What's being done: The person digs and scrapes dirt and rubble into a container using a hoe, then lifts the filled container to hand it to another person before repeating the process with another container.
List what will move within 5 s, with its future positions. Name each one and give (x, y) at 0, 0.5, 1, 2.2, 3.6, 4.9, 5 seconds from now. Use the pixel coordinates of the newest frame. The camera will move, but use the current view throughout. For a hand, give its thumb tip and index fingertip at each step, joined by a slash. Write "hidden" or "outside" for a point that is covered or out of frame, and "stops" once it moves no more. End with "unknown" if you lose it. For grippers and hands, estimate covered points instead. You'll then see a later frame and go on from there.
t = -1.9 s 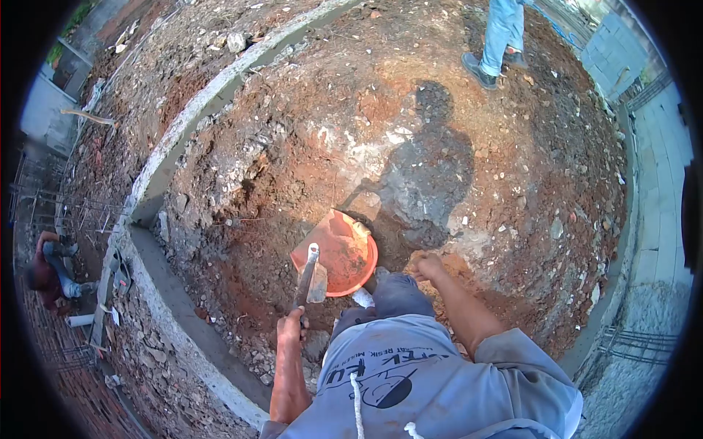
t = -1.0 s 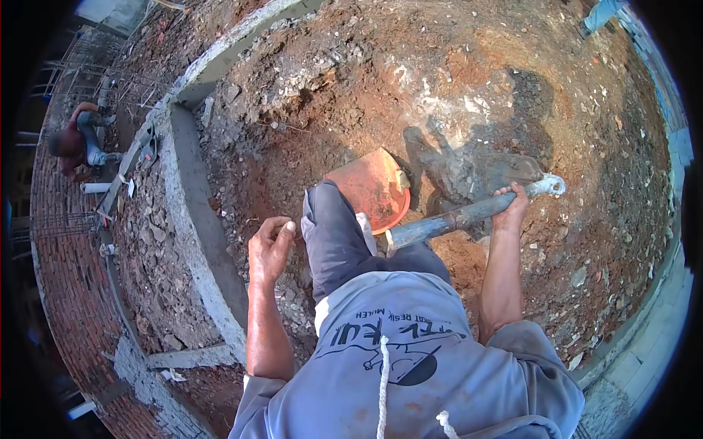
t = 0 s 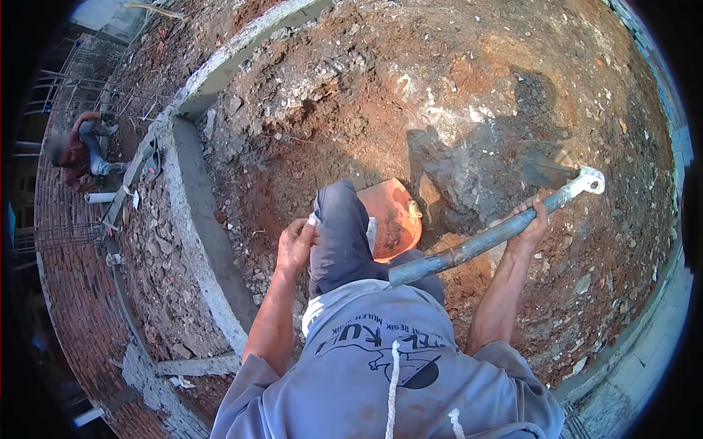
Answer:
metal-handled hoe: (507, 228) (491, 70) (365, 135) (359, 139) (349, 148) (374, 157) (370, 154)
left hand: (313, 220)/(315, 224) (445, 112)/(433, 104) (346, 188)/(345, 188) (363, 176)/(363, 177) (334, 198)/(334, 197) (369, 208)/(368, 210) (372, 208)/(371, 211)
right hand: (538, 198)/(536, 198) (522, 28)/(521, 25) (354, 144)/(355, 144) (354, 138)/(356, 138) (338, 155)/(338, 156) (363, 163)/(364, 165) (361, 158)/(363, 160)

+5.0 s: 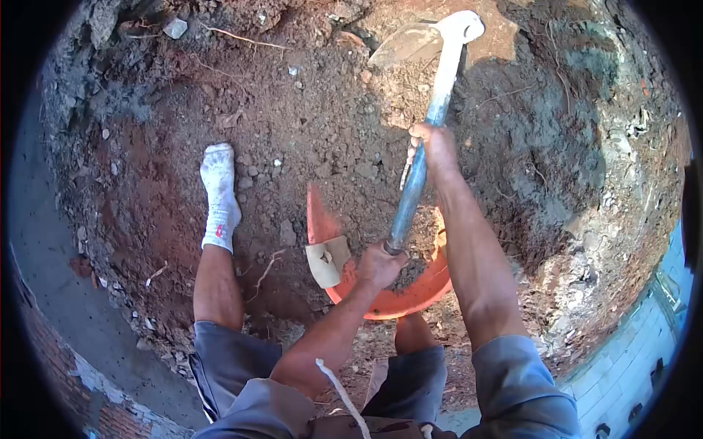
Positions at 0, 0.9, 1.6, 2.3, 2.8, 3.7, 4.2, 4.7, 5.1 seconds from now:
metal-handled hoe: (434, 121) (441, 63) (454, 265) (372, 113) (444, 263) (387, 132) (591, 246) (383, 122) (379, 124)
left hand: (405, 250)/(398, 248) (318, 181)/(308, 176) (377, 364)/(371, 356) (335, 253)/(323, 253) (378, 371)/(372, 363) (376, 288)/(369, 295) (429, 321)/(420, 312) (341, 243)/(335, 246) (339, 266)/(324, 278)
right hand: (415, 128)/(415, 132) (408, 57)/(414, 57) (407, 311)/(414, 300) (347, 116)/(351, 118) (403, 315)/(408, 310) (361, 153)/(366, 156) (527, 296)/(537, 282) (349, 128)/(358, 129) (353, 137)/(356, 140)

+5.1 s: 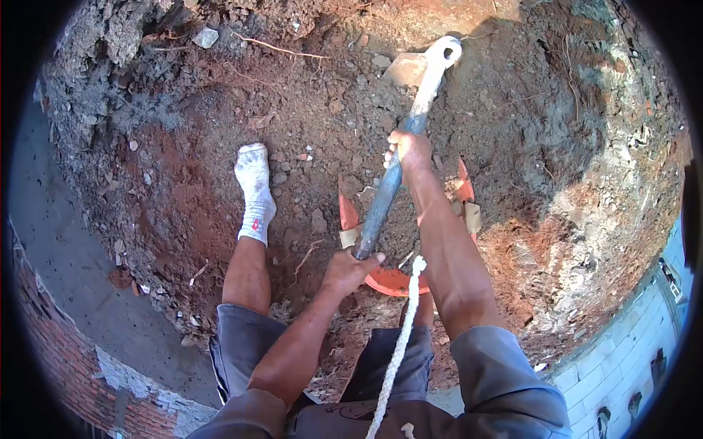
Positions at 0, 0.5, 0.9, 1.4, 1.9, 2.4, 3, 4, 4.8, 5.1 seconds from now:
metal-handled hoe: (412, 130) (457, 248) (650, 139) (382, 134) (374, 168) (405, 259) (463, 106) (588, 178) (380, 187) (446, 263)
left hand: (380, 255)/(365, 265) (406, 343)/(402, 336) (519, 156)/(510, 146) (362, 268)/(348, 271) (346, 289)/(327, 297) (370, 358)/(358, 349) (370, 184)/(355, 177) (468, 215)/(460, 195) (370, 311)/(355, 320) (383, 349)/(375, 342)
right hand: (389, 140)/(390, 143) (429, 288)/(435, 285) unknown

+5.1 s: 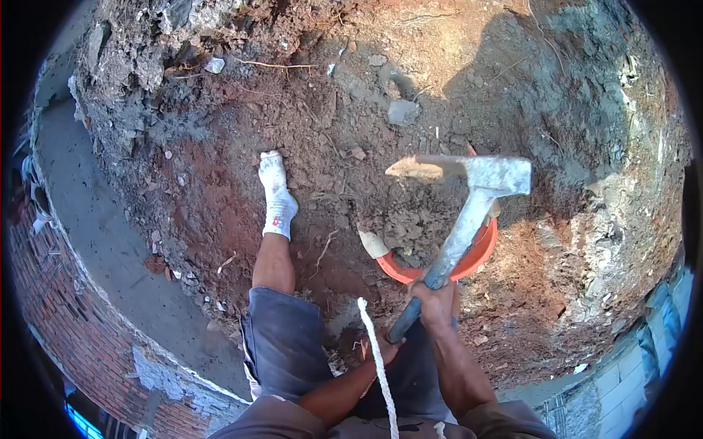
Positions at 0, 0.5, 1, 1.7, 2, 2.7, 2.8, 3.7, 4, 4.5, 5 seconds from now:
metal-handled hoe: (456, 244) (402, 133) (412, 188) (434, 301) (440, 290) (514, 343) (504, 352) (459, 327) (456, 337) stops
bright orange scoop basket with wrapped handles: (425, 219) (425, 219) (425, 219) (425, 219) (425, 219) (425, 219) (425, 219) (425, 219) (429, 219) (424, 220) (441, 203)
left hand: (401, 340)/(393, 332) (364, 236)/(349, 240) (386, 304)/(371, 306) (351, 362)/(340, 352) (346, 322)/(342, 314) (466, 357)/(459, 343) (480, 333)/(471, 328) (388, 249)/(372, 247) (370, 228)/(357, 231) (372, 225)/(369, 225) (389, 205)/(381, 201)
right hand: (413, 286)/(420, 279) (380, 135)/(380, 137) (400, 199)/(399, 202) (422, 321)/(422, 319) (433, 296)/(434, 295) (525, 333)/(522, 336) (509, 343)/(507, 346) (464, 327)/(474, 324) (507, 214)/(513, 205) (476, 195)/(481, 193) (489, 237)/(492, 232)

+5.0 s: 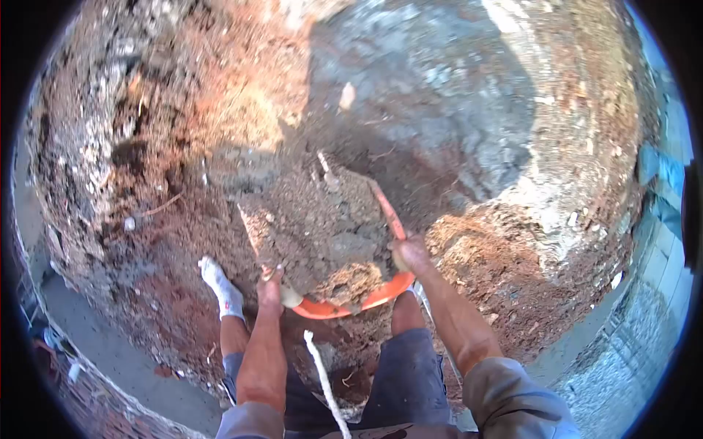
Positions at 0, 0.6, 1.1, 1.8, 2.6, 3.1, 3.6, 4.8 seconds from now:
bright orange scoop basket with wrapped handles: (327, 239) (659, 188) (626, 265) stops
faded orange scoop basket with slot handles: hidden hidden hidden (655, 113) (628, 107) (480, 39) (122, 163) (134, 290)
left hand: (280, 266)/(277, 264) (651, 126)/(632, 111) (277, 377)/(259, 369) (320, 404)/(316, 389) (274, 421)/(280, 421) outside unknown
right hand: (389, 244)/(396, 235) (672, 229)/(661, 221) (598, 246)/(584, 243) unknown

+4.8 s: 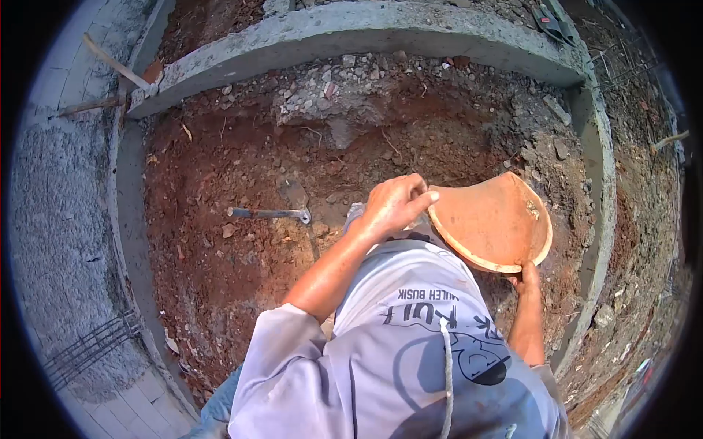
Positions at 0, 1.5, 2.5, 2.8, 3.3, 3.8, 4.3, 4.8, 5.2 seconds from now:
metal-handled hoe: (275, 214) (275, 214) (265, 211) (250, 204) (245, 202) (282, 194) (330, 226) (402, 259) (493, 252)
faded orange scoop basket with slot handles: (492, 223) (445, 249) (432, 273) (409, 254) (394, 218) stops
left hand: (427, 205)/(417, 205) (276, 222)/(274, 223) (244, 227)/(241, 229) (225, 220)/(219, 228) (225, 209)/(217, 217) (247, 208)/(237, 216) (248, 246)/(235, 237) (320, 247)/(321, 230) (438, 230)/(441, 223)
right hand: (517, 260)/(515, 257) (460, 276)/(457, 278) (419, 318)/(416, 314) (407, 293)/(403, 292) (379, 298)/(376, 299) (376, 279)/(377, 280) (372, 218)/(356, 220) (416, 249)/(412, 250) (496, 228)/(494, 231)

